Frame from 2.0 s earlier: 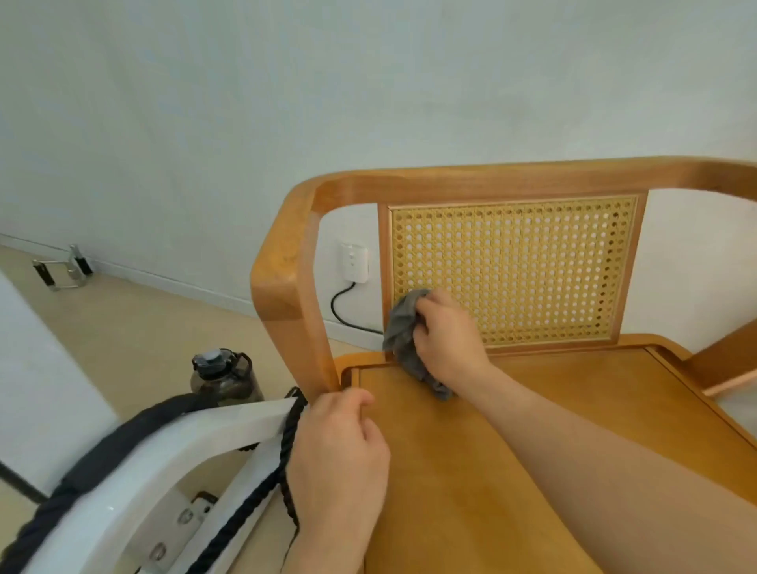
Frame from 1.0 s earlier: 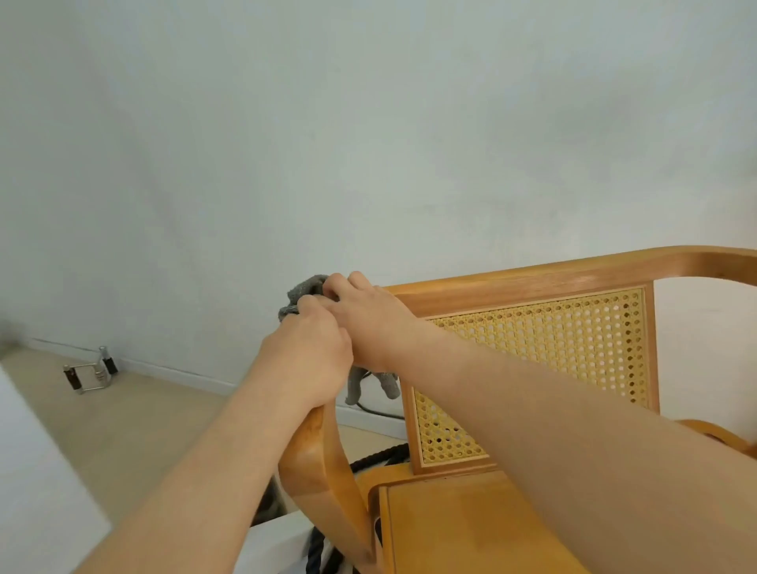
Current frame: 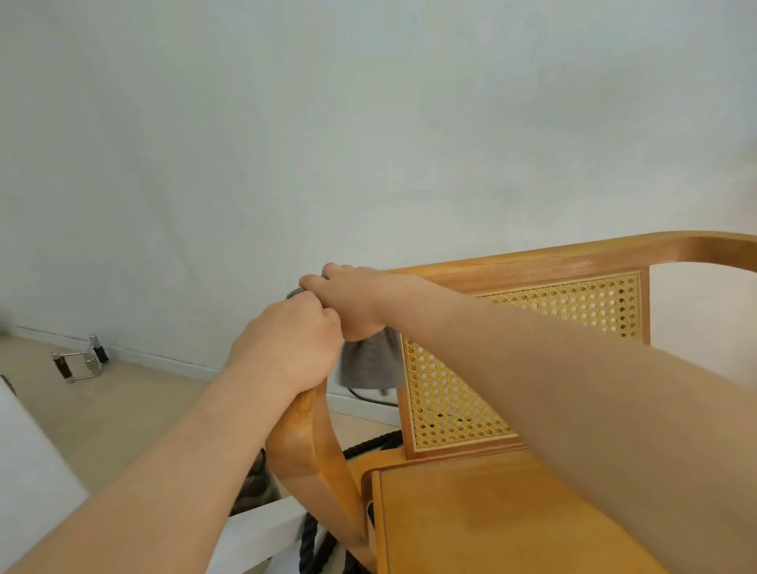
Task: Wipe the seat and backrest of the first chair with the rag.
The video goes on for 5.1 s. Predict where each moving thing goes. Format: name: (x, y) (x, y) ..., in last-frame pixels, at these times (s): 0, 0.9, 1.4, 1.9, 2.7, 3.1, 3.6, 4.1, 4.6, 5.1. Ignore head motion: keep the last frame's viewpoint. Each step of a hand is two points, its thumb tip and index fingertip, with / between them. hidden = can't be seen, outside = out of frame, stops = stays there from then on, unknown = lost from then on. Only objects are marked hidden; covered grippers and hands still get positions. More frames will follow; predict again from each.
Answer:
gray cleaning rag: (369, 353) (464, 330) (615, 302) (558, 309) (475, 335) (497, 302) (565, 368) (474, 308) (511, 305) (465, 373)
left hand: (318, 303)/(321, 316) (379, 263)/(370, 265) (434, 259)/(420, 279) (434, 257)/(421, 276) (435, 257)/(420, 273) (435, 258)/(418, 273) (436, 257)/(419, 272) (436, 254)/(421, 270) (442, 252)/(425, 264) (441, 245)/(424, 271)
right hand: (334, 319)/(305, 288) (461, 286)/(451, 263) (596, 264)/(567, 247) (545, 274)/(532, 251) (497, 359)/(492, 321) (479, 333)/(483, 324) (554, 300)/(557, 276) (438, 335)/(440, 305) (497, 312)/(509, 290) (442, 386)/(427, 382)

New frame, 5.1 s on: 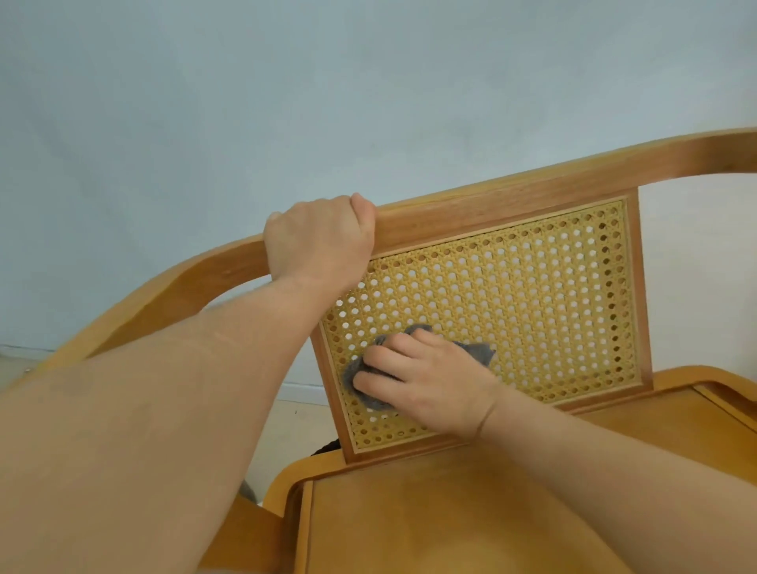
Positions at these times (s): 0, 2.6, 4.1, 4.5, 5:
gray cleaning rag: (408, 353) (472, 455) outside (254, 242) (427, 285)
left hand: (354, 188)/(347, 228) (369, 196)/(343, 231) (16, 440)/outside (121, 321)/(151, 293) (438, 155)/(429, 195)
right hand: (378, 372)/(361, 368) (430, 463)/(427, 445) outside/(380, 501) (275, 296)/(227, 230) (418, 235)/(425, 177)

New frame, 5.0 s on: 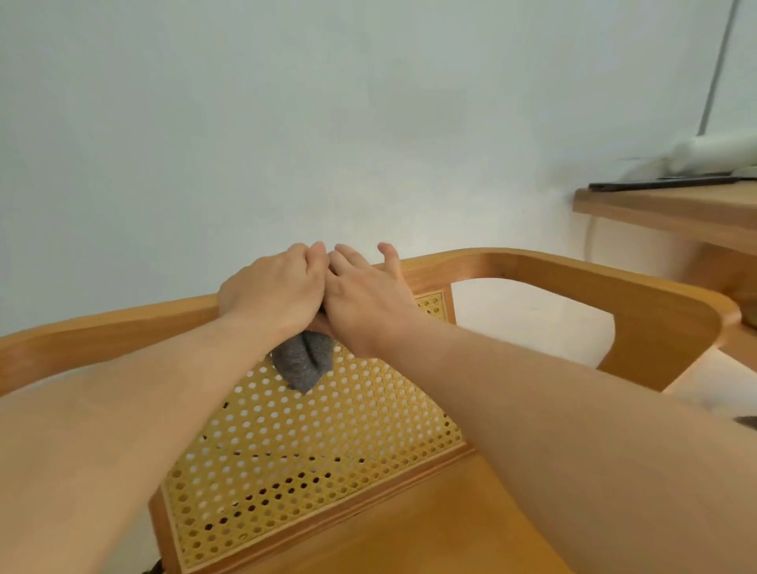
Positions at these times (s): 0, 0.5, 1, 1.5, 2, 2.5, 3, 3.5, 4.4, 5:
gray cleaning rag: (304, 353) (455, 297) (555, 309) (652, 344) (534, 305) (425, 306) (496, 302) (532, 306) (611, 391) (602, 408)
left hand: (316, 244)/(311, 273) (349, 265)/(333, 276) (347, 264)/(332, 277) (348, 261)/(332, 271) (345, 271)/(324, 285) (339, 271)/(319, 293) (341, 269)/(319, 284) (340, 273)/(318, 289) outside/(466, 521) outside/(466, 528)
right hand: (297, 309)/(309, 256) (438, 280)/(443, 242) (554, 280)/(565, 249) (649, 312)/(694, 285) (524, 276)/(534, 252) (420, 294)/(377, 255) (488, 280)/(479, 254) (524, 278)/(488, 243) (623, 365)/(638, 369) (608, 382)/(636, 390)

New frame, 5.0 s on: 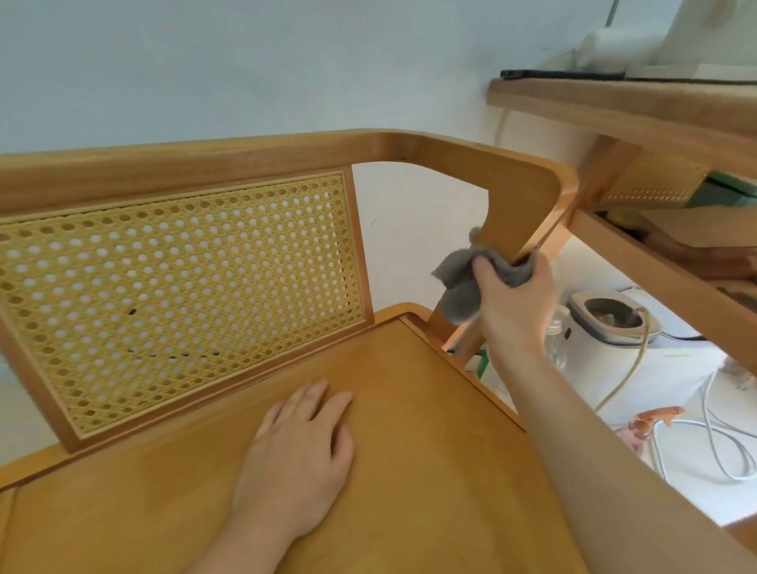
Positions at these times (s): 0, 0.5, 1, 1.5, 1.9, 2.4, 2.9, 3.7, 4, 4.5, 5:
gray cleaning rag: (471, 278) (432, 336) (413, 343) (400, 318) (410, 326) (362, 364) (342, 428) outside (38, 491) (30, 478) (112, 481)
left hand: (347, 418)/(352, 380) (348, 418)/(352, 379) (347, 418)/(352, 379) (343, 420)/(350, 382) (346, 421)/(351, 382) (344, 420)/(348, 383) (151, 568)/(171, 500) outside outside outside outside
right hand: (477, 255)/(498, 262) (426, 319)/(453, 321) (399, 352)/(408, 355) (353, 353)/(389, 324) (383, 353)/(402, 337) (347, 402)/(346, 379) (290, 472)/(303, 443) outside outside outside (46, 550)/(75, 533)

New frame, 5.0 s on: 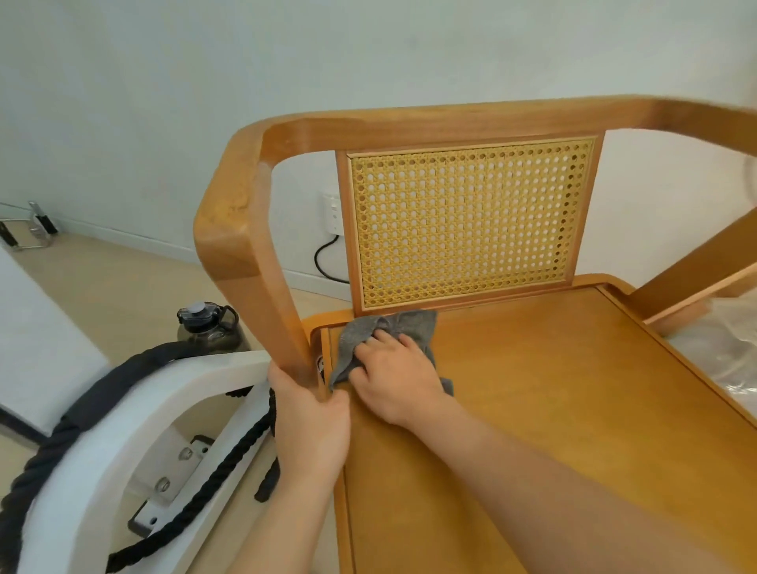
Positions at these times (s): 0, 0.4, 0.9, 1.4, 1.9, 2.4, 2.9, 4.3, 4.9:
gray cleaning rag: (388, 340) (542, 328) (536, 457) (542, 355) outside outside (705, 548) (647, 363) (411, 374)
wooden armchair with cane backrest: (471, 305) (471, 305) (471, 305) (471, 305) (471, 305) (471, 305) (471, 305) (488, 257) (483, 245)
left hand: (337, 389)/(290, 348) (352, 400)/(339, 396) (512, 433)/(483, 405) (487, 255)/(499, 285) (442, 546)/(450, 548) (359, 528)/(325, 487) (355, 442)/(351, 418) (326, 363)/(320, 396) (331, 342)/(333, 376)
right hand: (358, 364)/(362, 364) (507, 346)/(521, 346) (523, 431)/(504, 435) (651, 274)/(626, 276) outside/(606, 550) outside/(486, 530) (607, 511)/(616, 450) (641, 378)/(631, 348) (377, 378)/(375, 376)

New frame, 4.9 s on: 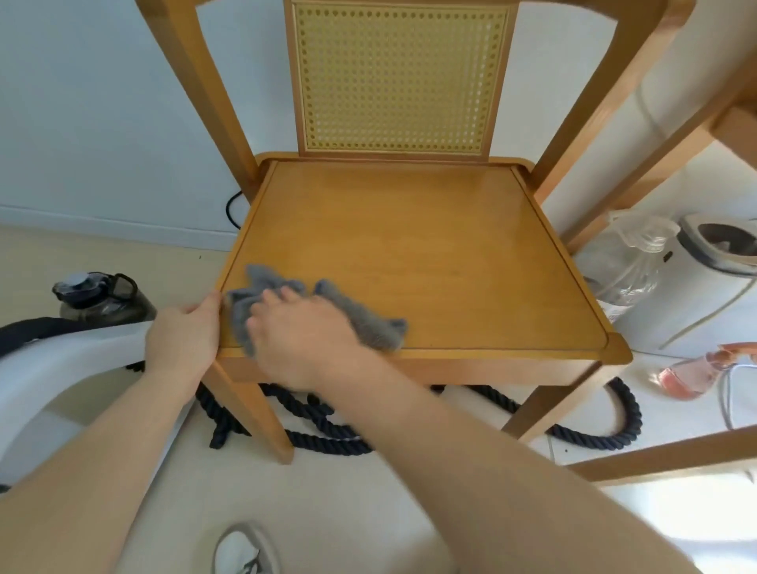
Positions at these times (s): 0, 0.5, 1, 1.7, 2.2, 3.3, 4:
gray cleaning rag: (310, 310) (533, 312) (649, 389) (436, 132) hidden hidden hidden
wooden armchair with cane backrest: (394, 172) (392, 174) (397, 171) (371, 156) (371, 156) hidden hidden
left hand: (218, 289)/(226, 326) (204, 316)/(208, 308) (228, 421)/(256, 424) (457, 29)/(441, 43) unknown
right hand: (266, 318)/(272, 318) (530, 329)/(533, 294) (660, 388)/(628, 378) (494, 64)/(416, 80) unknown

